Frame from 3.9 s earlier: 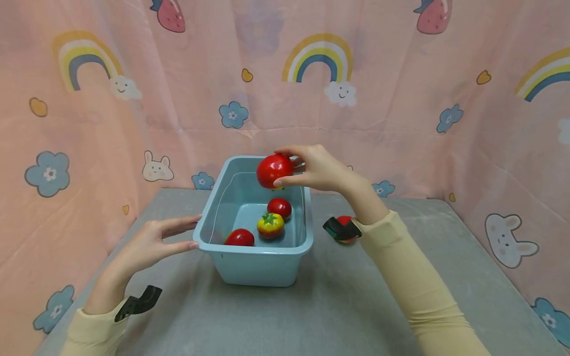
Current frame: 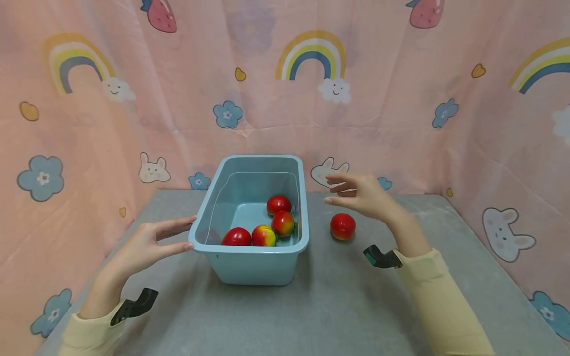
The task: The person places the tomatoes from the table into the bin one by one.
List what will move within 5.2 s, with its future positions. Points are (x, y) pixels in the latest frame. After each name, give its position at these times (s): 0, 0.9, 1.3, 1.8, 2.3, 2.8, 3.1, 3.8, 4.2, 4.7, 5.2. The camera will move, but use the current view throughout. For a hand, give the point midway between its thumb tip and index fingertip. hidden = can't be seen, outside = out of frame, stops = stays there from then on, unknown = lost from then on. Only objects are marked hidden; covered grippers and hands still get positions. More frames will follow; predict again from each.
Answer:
right hand: (332, 191) (344, 203) (351, 207) (357, 212) (359, 214) (353, 217) (349, 218) (348, 221) (349, 220) (350, 221) (353, 223)

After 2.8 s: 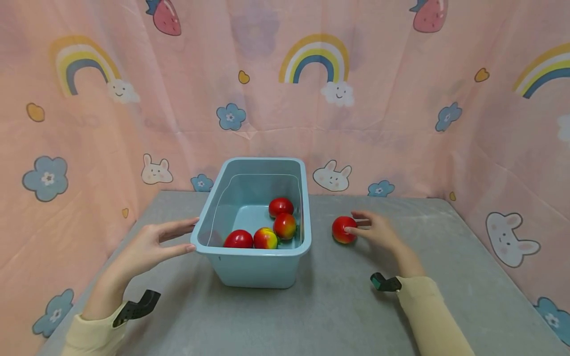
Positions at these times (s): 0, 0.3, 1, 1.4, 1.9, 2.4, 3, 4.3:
red tomato: (345, 230) (344, 230) (344, 230) (344, 230) (345, 230) (348, 231) (353, 229) (360, 221)
right hand: (356, 220) (351, 222) (350, 224) (351, 224) (352, 224) (356, 226) (360, 224) (367, 217)

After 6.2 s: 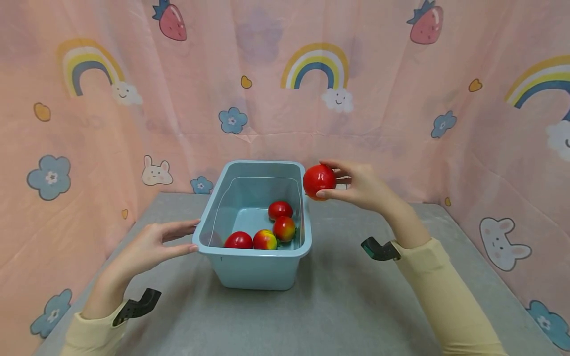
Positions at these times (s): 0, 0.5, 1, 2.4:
red tomato: (320, 182) (305, 179) (292, 176) (263, 175)
right hand: (327, 180) (314, 176) (301, 174) (269, 168)

